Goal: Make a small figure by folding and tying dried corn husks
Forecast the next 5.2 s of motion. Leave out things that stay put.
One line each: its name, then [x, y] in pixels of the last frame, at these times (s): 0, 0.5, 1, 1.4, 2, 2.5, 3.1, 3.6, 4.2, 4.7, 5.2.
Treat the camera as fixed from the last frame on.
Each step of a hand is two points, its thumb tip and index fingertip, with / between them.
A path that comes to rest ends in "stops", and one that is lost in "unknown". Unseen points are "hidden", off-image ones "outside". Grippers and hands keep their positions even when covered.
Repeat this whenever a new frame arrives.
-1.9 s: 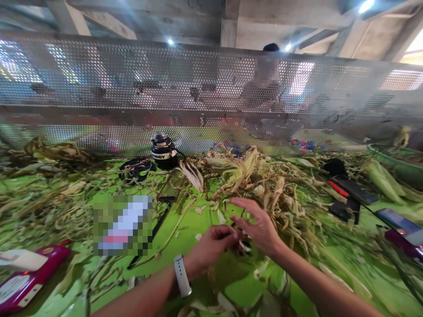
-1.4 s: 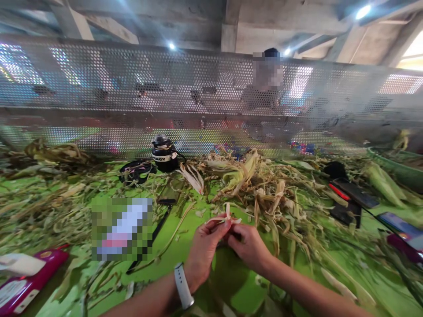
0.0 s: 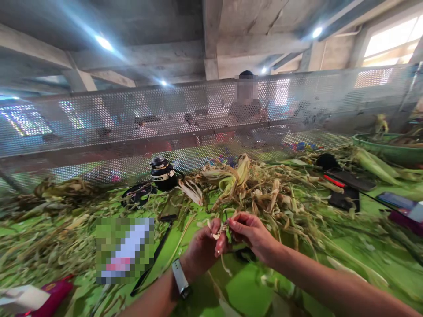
small knotted corn husk figure: [221, 232] [221, 225] [222, 224] [227, 222] [210, 212] [209, 219] [196, 223] stops
large bundle of corn husks: [239, 178] [239, 178] [239, 178] [239, 178] [239, 178] [239, 178] [239, 178] [239, 178] [239, 178] [239, 178] [244, 147]
left hand: [219, 232]/[215, 235] [219, 222]/[221, 219] [219, 220]/[217, 218] [219, 223]/[223, 215] [208, 212]/[207, 213] [200, 224]/[202, 224] [193, 219]/[194, 220] [174, 213]/[174, 208] [185, 220]/[185, 215] [187, 219]/[188, 215] [189, 221]/[190, 216]
right hand: [229, 222]/[231, 228] [232, 218]/[238, 225] [231, 219]/[231, 220] [232, 218]/[234, 220] [245, 194]/[245, 199] [228, 210]/[231, 216] [256, 197]/[254, 201] [269, 190]/[267, 194] [264, 201]/[261, 197] [254, 185]/[243, 172] [255, 162]/[252, 158]

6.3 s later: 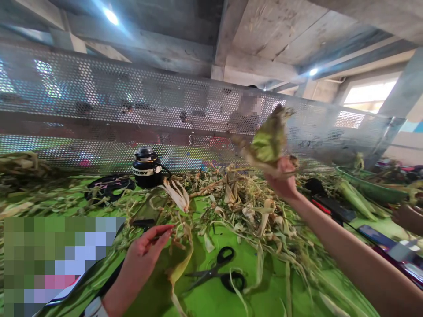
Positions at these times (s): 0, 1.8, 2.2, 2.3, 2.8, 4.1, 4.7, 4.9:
large bundle of corn husks: [270, 144] [204, 180] stops
thin green husk strip: hidden hidden hidden [276, 204] [234, 228] [215, 239] [209, 242] [210, 252]
right hand: [257, 180]/[256, 168] [259, 171]/[254, 168] [279, 200]/[279, 196] [277, 196]/[277, 193] [243, 207]/[237, 214] [214, 251]/[211, 251] [213, 263]/[214, 265] [212, 258]/[214, 260]

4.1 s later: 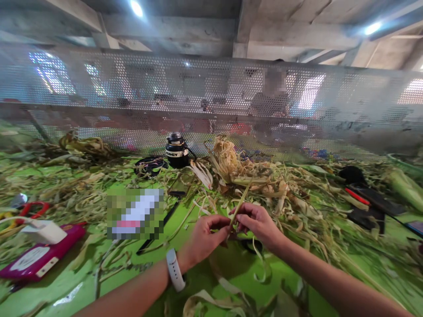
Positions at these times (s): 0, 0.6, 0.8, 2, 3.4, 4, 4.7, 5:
thin green husk strip: [237, 210] [232, 211] [232, 219] [228, 229] [209, 216] [211, 211] [231, 213] [229, 216]
left hand: [236, 228]/[235, 228] [237, 231]/[230, 233] [235, 229]/[229, 235] [239, 244]/[224, 241] [235, 224]/[224, 226] [230, 216]/[228, 223] [230, 223]/[231, 218] [231, 219]/[228, 222]
right hand: [236, 218]/[233, 218] [235, 227]/[236, 229] [234, 224]/[236, 226] [233, 235]/[235, 235] [226, 229]/[231, 235] [229, 220]/[228, 228] [234, 218]/[234, 223] [234, 215]/[235, 219]

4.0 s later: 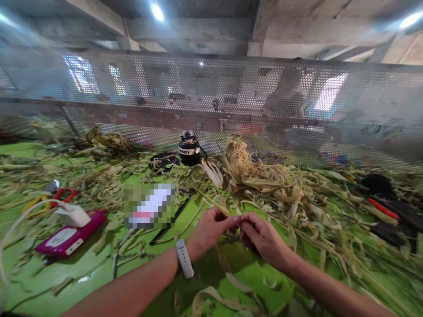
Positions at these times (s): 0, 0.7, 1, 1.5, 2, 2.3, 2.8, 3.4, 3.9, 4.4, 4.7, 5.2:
thin green husk strip: [221, 210] [241, 214] [240, 217] [242, 218] [241, 218] [240, 217] [241, 218] [230, 196] [226, 192] [223, 190] [220, 189] [225, 191]
black scissors: [249, 238] [249, 238] [249, 238] [249, 238] [249, 238] [249, 238] [249, 238] [250, 240] [255, 236] [263, 230] [268, 227] [263, 223]
curled pale husk strip: [273, 268] [273, 268] [273, 268] [273, 268] [273, 268] [273, 268] [273, 268] [273, 268] hidden hidden hidden [259, 212]
left hand: [241, 217]/[238, 224] [240, 224]/[241, 219] [242, 220]/[238, 223] [242, 222]/[241, 222] [243, 224]/[241, 225] [245, 222]/[239, 228] [244, 227]/[240, 236] [229, 202]/[227, 209] [226, 198]/[224, 204] [223, 195]/[221, 201] [222, 195]/[219, 201] [226, 198]/[226, 204]
right hand: [239, 221]/[238, 229] [245, 220]/[245, 225] [245, 216]/[245, 221] [246, 220]/[244, 221] [245, 218]/[245, 226] [244, 221]/[242, 224] [244, 221]/[246, 218] [268, 247]/[261, 240] [273, 246]/[266, 232] [282, 238]/[275, 228] [280, 231]/[275, 227] [251, 228]/[258, 225]

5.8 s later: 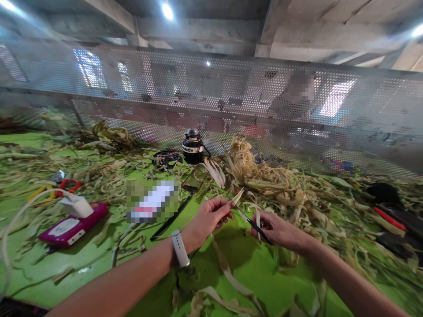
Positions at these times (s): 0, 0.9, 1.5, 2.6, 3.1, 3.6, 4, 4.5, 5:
thin green husk strip: [236, 198] [234, 197] [220, 188] [248, 225] [251, 219] [246, 220] stops
black scissors: [255, 226] [253, 224] [258, 223] [264, 211] [272, 201] [261, 213] [261, 213] [265, 209] [260, 211]
curled pale husk strip: [258, 218] [258, 217] [259, 211] [272, 207] [280, 198] [266, 204] [267, 205] [274, 205] [269, 209]
left hand: [235, 206]/[232, 213] [236, 204]/[233, 212] [227, 192]/[222, 196] [245, 229]/[244, 234] [240, 224]/[241, 229] [242, 229]/[244, 227] [239, 222]/[239, 227] [242, 220]/[237, 223] [240, 217]/[237, 225]
right hand: [248, 234]/[257, 231] [245, 232]/[257, 231] [246, 227]/[253, 213] [256, 221]/[266, 219] [262, 208]/[271, 207] [251, 219]/[259, 219] [249, 221]/[259, 214] [253, 216]/[264, 211] [248, 221]/[260, 215]

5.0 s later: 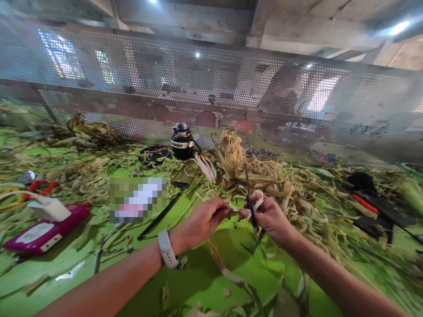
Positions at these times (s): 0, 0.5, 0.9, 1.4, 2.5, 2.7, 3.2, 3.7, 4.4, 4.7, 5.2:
thin green husk strip: [235, 210] [236, 209] [234, 212] [224, 197] [217, 189] [216, 189] [218, 190] [227, 198] hidden hidden hidden
black scissors: [250, 203] [255, 199] [251, 199] [258, 197] [244, 219] [245, 215] [246, 211] [244, 221] [251, 230] stops
long tan husk strip: [223, 268] [223, 268] [223, 268] [223, 268] [223, 268] [223, 268] [223, 268] [223, 268] [222, 238] [230, 236] [233, 229]
curled pale husk strip: [258, 201] [264, 196] [260, 199] [267, 195] [247, 209] [249, 205] hidden hidden hidden hidden hidden
left hand: [230, 210]/[228, 218] [231, 209]/[230, 214] [232, 214]/[230, 214] [225, 199]/[224, 197] [219, 191]/[217, 191] [218, 191]/[217, 191] [221, 193]/[222, 193] [227, 197]/[228, 205] [241, 222]/[234, 238] [243, 227]/[239, 233] [240, 220]/[235, 227]
right hand: [238, 214]/[250, 208] [244, 205]/[254, 201] [240, 211]/[250, 205] [247, 203]/[254, 192] [231, 221]/[242, 230] [232, 217]/[242, 224] [254, 219]/[251, 210] [253, 225]/[251, 219] [244, 207]/[254, 225] [249, 202]/[255, 219] [241, 209]/[245, 218]

